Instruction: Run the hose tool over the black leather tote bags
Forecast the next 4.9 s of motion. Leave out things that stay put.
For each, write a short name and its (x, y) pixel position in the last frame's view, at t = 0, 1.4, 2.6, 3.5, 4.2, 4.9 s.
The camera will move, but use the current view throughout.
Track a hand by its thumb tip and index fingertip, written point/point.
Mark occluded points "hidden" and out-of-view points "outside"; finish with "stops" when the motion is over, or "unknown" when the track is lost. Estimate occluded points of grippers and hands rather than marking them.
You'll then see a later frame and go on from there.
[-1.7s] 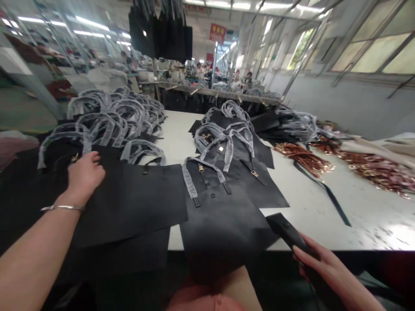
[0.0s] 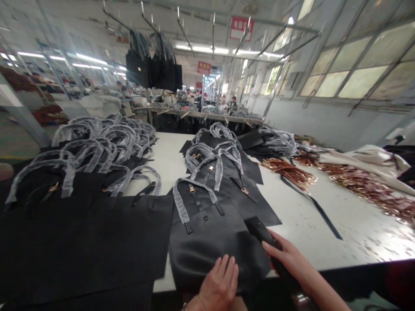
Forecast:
black hose tool: (267, 240) (240, 202) (237, 216) (249, 241) (246, 234) (231, 240)
black leather tote bag: (213, 249) (212, 238) (215, 249) (228, 270) (225, 270) (222, 272)
left hand: (233, 287)/(239, 268) (226, 246)/(225, 223) (221, 235)/(213, 216) (226, 251)/(223, 230) (208, 255)/(204, 241) (211, 255)/(205, 226)
right hand: (262, 241)/(261, 230) (232, 194)/(235, 197) (230, 214)/(230, 215) (245, 244)/(243, 234) (241, 237)/(240, 227) (230, 251)/(230, 232)

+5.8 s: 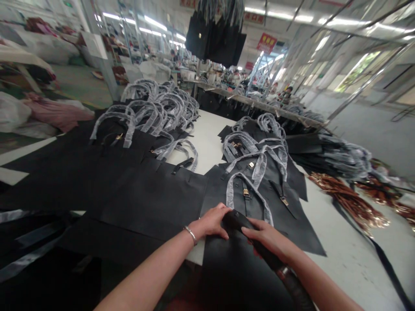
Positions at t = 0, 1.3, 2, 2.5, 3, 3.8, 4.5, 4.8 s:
black hose tool: (248, 229) (227, 223) (264, 223) hidden hidden (269, 267) (275, 282) (273, 278)
black leather tote bag: (241, 263) (236, 260) (243, 256) (246, 240) (250, 246) (248, 280) (252, 285) (250, 283)
left hand: (228, 242)/(234, 212) (211, 231)/(204, 218) (228, 212)/(229, 207) (248, 200)/(250, 203) (245, 213)/(241, 212) (247, 235)/(244, 242) (254, 259)/(246, 239) (247, 261)/(248, 246)
right hand: (244, 228)/(239, 223) (220, 223)/(218, 223) (261, 226)/(261, 215) unknown

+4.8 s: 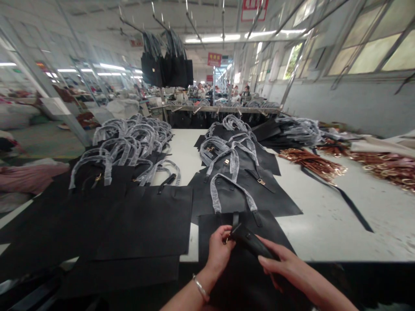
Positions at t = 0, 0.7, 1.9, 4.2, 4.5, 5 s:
black hose tool: (253, 243) (251, 233) (252, 228) hidden (278, 221) (269, 207)
black leather tote bag: (241, 257) (241, 257) (240, 257) (248, 244) (250, 244) (246, 236)
left hand: (235, 240)/(234, 228) (236, 245)/(237, 231) (228, 236)/(232, 232) (253, 225)/(250, 217) (252, 237)/(252, 225) (254, 236)/(253, 224)
right hand: (256, 253)/(251, 233) (250, 240)/(248, 223) (253, 237)/(253, 220) unknown

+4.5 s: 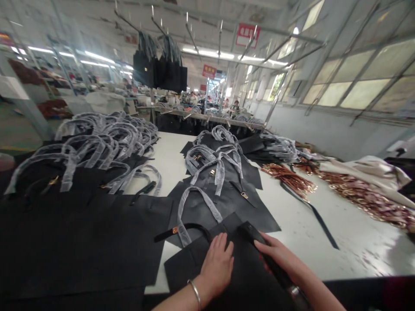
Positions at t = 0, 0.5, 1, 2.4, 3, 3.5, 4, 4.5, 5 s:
black hose tool: (259, 242) (251, 225) (252, 229) (230, 247) (220, 246) (223, 245) (214, 243) (212, 276) (201, 270)
black leather tote bag: (230, 270) (226, 260) (221, 267) (218, 273) (212, 278) (216, 282) (214, 288) (212, 294) (206, 292)
left hand: (232, 258)/(234, 244) (235, 258)/(234, 243) (232, 261)/(232, 255) (225, 286)/(230, 277) (224, 288)/(226, 283) (222, 292)/(224, 289) unknown
right hand: (254, 240)/(251, 233) (242, 217)/(243, 220) (249, 228)/(247, 223) (231, 252)/(228, 242) (218, 250)/(217, 243) (222, 255)/(219, 244) (217, 249)/(213, 236) (217, 290)/(209, 267) (198, 285)/(195, 263)

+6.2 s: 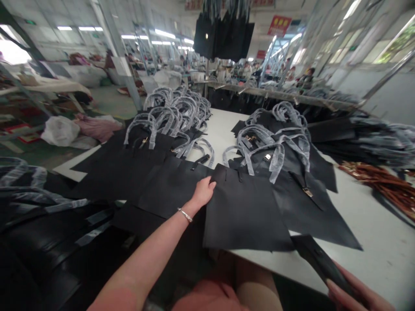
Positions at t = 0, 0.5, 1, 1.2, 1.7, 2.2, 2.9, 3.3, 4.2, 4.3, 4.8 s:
black hose tool: (316, 257) (319, 258) (322, 258) (323, 257) outside outside outside (364, 267) (330, 232) (327, 228) (323, 224)
black leather tote bag: (245, 209) (183, 193) stops
black leather tote bag: (251, 190) (251, 190) (255, 199) (266, 218) (269, 229) (267, 227) (268, 225) (275, 241) (279, 237) stops
left hand: (214, 182)/(215, 183) (197, 166)/(196, 159) (244, 182)/(234, 167) (251, 192)/(238, 176) (293, 260)/(299, 242) (301, 249)/(300, 229) (299, 248)/(300, 230) (315, 268)/(311, 242) (296, 209)/(293, 207) (294, 207)/(293, 208) (288, 201)/(288, 204)

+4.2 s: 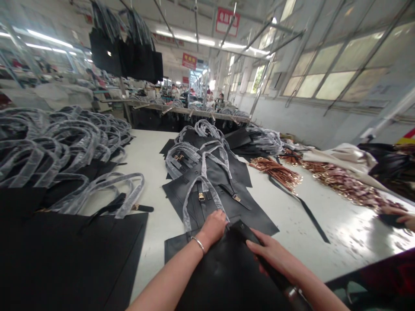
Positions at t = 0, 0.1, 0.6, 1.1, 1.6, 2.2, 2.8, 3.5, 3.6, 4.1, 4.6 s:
black hose tool: (250, 239) (248, 235) (245, 233) (240, 227) (251, 220) (235, 250) (222, 240) (207, 259) (201, 256) (186, 263) (177, 265)
black leather tote bag: (217, 270) (216, 269) (216, 268) (217, 264) (219, 266) (214, 278) (214, 275) (223, 284) (223, 283) (224, 282) hidden
left hand: (227, 222)/(225, 220) (226, 222)/(226, 222) (221, 216)/(222, 218) (222, 214)/(222, 217) (222, 215)/(223, 217) (195, 244)/(200, 243) (196, 271)/(204, 262) (206, 291)/(212, 281) (206, 292)/(211, 283) (208, 295)/(214, 286) unknown
right hand: (245, 240)/(242, 230) (244, 237)/(240, 228) (239, 234)/(234, 227) (235, 225)/(235, 226) (247, 215)/(248, 218) (232, 253)/(228, 245) (214, 242)/(214, 239) (201, 265)/(200, 254) (197, 263)/(197, 255) (178, 275)/(178, 267) (169, 273)/(173, 273)

